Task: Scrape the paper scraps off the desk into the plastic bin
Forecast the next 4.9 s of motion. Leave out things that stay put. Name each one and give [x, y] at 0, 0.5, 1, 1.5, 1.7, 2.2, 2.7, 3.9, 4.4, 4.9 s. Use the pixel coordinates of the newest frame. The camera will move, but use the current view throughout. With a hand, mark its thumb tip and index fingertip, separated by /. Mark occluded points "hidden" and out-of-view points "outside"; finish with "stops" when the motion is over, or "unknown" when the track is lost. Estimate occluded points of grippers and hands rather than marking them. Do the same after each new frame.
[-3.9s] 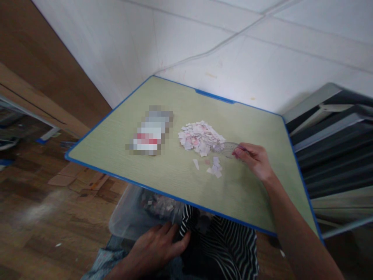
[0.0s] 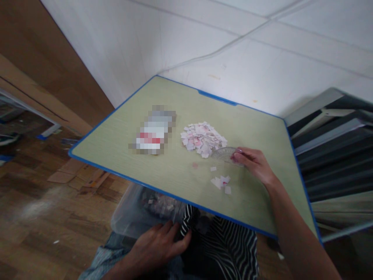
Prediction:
clear plastic protractor: [224, 154] [225, 159] [228, 155] [228, 160] [224, 157] [225, 149] [225, 155] [222, 160] [223, 164] [225, 167]
right hand: [234, 155]/[232, 162] [231, 156]/[233, 164] [238, 154]/[238, 162] [235, 156]/[237, 165] [233, 155]/[235, 163] [234, 152]/[232, 157] [235, 155]/[234, 162] [232, 160]/[228, 166] [231, 163]/[230, 169] [233, 163]/[234, 172]

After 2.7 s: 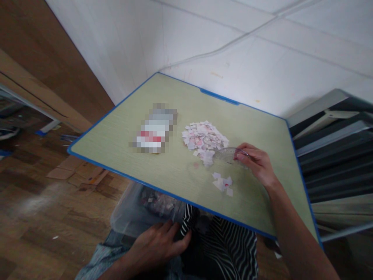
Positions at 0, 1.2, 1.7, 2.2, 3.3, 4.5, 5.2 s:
clear plastic protractor: [227, 155] [223, 160] [224, 164] [227, 168] [224, 164] [225, 162] [238, 192]
right hand: [237, 155]/[235, 163] [233, 160]/[229, 166] [232, 163]/[231, 170] [235, 163]/[235, 172] [233, 162]/[231, 169] [235, 164]/[233, 168] [251, 199]/[249, 203]

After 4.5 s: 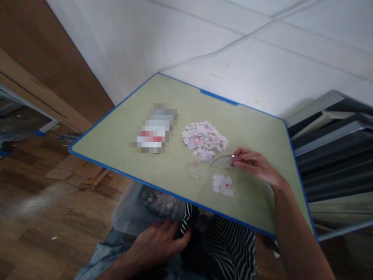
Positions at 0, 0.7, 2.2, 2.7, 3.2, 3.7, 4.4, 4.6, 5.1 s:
clear plastic protractor: [224, 162] [238, 191] [235, 203] [238, 205] [234, 185] [200, 166] [160, 179] [160, 179] [193, 159]
right hand: [234, 164]/[232, 168] [250, 198]/[248, 202] [247, 205]/[245, 210] [252, 212]/[247, 214] [239, 192]/[236, 198] [205, 169]/[205, 180] [169, 180]/[173, 187] [168, 181]/[172, 189] [202, 162]/[205, 171]

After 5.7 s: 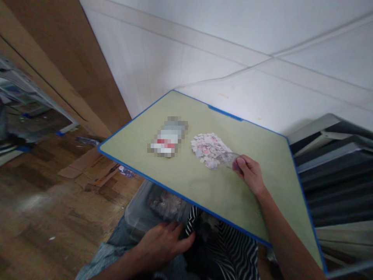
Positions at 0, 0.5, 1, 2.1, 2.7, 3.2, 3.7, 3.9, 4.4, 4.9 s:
clear plastic protractor: [228, 159] [229, 162] [229, 171] [224, 168] [228, 176] [221, 168] [218, 175] [218, 174] [215, 177] [215, 176]
right hand: [236, 159]/[235, 170] [236, 162]/[234, 171] [234, 167]/[238, 178] [230, 167]/[234, 180] [235, 172]/[242, 184] [230, 170]/[233, 180] [227, 174]/[232, 184] [227, 174]/[233, 184] [226, 176]/[233, 187] [225, 175]/[231, 187]

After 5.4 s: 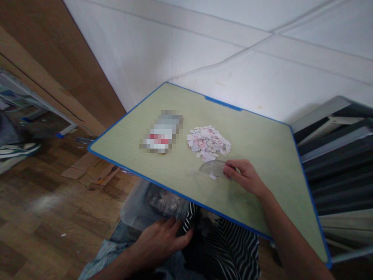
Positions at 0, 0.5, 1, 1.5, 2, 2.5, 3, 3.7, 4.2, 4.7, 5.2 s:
clear plastic protractor: [214, 168] [207, 168] [200, 168] [186, 183] [189, 188] [195, 187] [190, 192] [193, 193] [180, 210] [184, 209] [221, 174]
right hand: [222, 167]/[228, 179] [215, 170]/[225, 181] [206, 174]/[213, 185] [194, 185]/[203, 195] [198, 192]/[209, 200] [204, 188]/[216, 195] [200, 192]/[212, 198] [206, 200]/[208, 203] [193, 219]/[191, 215] [198, 216]/[201, 217] [229, 174]/[230, 181]

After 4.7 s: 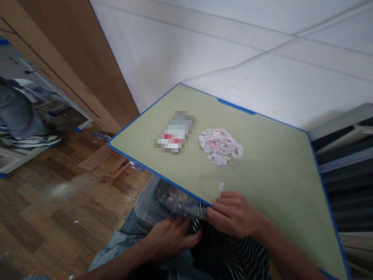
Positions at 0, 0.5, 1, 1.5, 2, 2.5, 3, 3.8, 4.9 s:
clear plastic protractor: [195, 208] [233, 178] [242, 203] [244, 158] [237, 166] [233, 167] [233, 170] [231, 168] [248, 171]
right hand: [210, 216]/[211, 218] [241, 178]/[241, 185] [250, 197]/[253, 205] [254, 162]/[247, 166] [247, 167]/[243, 172] [244, 172]/[240, 175] [241, 173]/[234, 171] [239, 174]/[232, 172] [259, 171]/[258, 180]

